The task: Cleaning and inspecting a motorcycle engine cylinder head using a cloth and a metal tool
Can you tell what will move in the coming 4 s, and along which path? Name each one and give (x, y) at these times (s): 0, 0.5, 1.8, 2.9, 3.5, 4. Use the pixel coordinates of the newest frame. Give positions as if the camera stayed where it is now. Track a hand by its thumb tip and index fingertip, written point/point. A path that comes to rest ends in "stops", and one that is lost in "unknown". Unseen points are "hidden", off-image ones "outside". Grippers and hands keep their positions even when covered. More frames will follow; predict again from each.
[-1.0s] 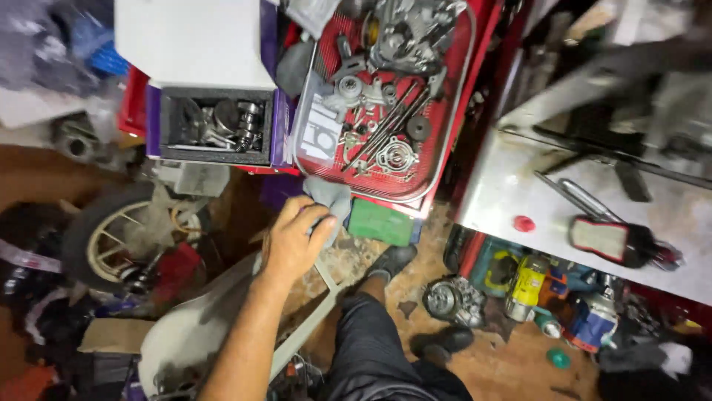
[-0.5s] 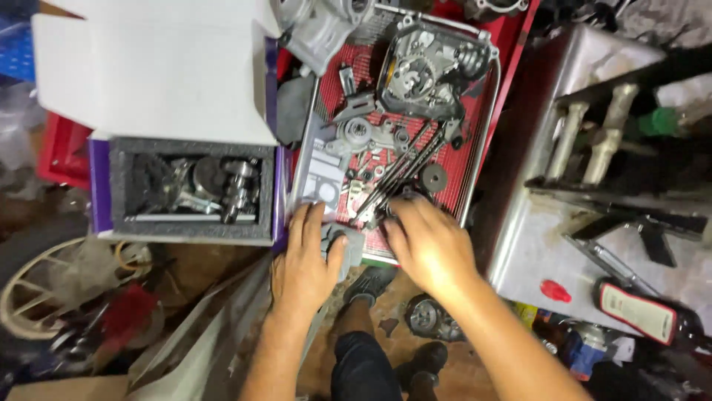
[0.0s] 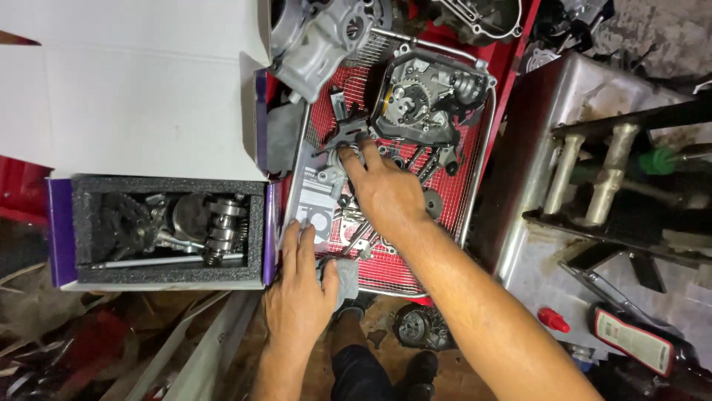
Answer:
grey cloth: (343, 278) (344, 279) (347, 273) outside outside outside
small metal pin: hidden hidden hidden (422, 392) outside hidden
left hand: (332, 263)/(311, 229) (331, 264)/(315, 233) (337, 262)/(319, 229) outside outside outside
right hand: (379, 194)/(345, 148) (412, 164)/(431, 126) (467, 130)/(457, 94) outside/(430, 400) outside outside

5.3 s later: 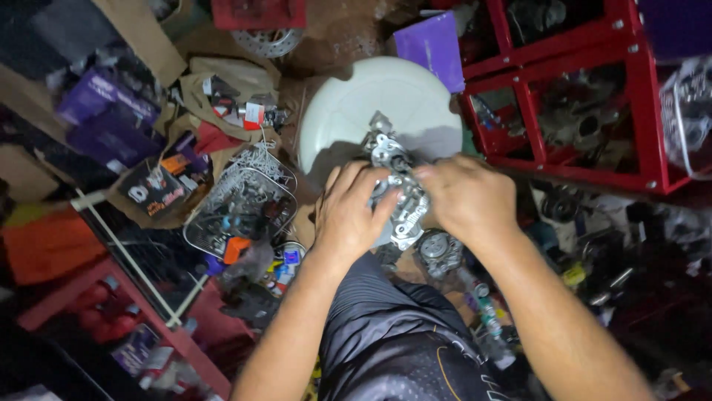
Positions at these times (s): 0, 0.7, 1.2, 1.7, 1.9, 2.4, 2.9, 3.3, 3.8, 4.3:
silver cylinder head: (395, 187) (399, 188) (401, 186) (402, 185) (401, 185) (401, 186) (399, 185) (397, 181) (366, 178) (343, 182)
left hand: (399, 190)/(386, 175) (401, 184)/(391, 174) (397, 179)/(400, 172) (405, 183)/(397, 171) (398, 178)/(397, 172) (396, 179)/(400, 172) (397, 180)/(394, 174) (390, 177)/(389, 169) (358, 162)/(341, 174) (334, 156)/(308, 177)
right hand: (422, 176)/(443, 189) (466, 242)/(471, 257) (464, 246)/(467, 257) (459, 247)/(464, 256) (460, 246)/(463, 257) (458, 243)/(463, 254) (462, 236)/(458, 236) (483, 221)/(475, 224) (546, 198)/(540, 207) (565, 189)/(560, 198)

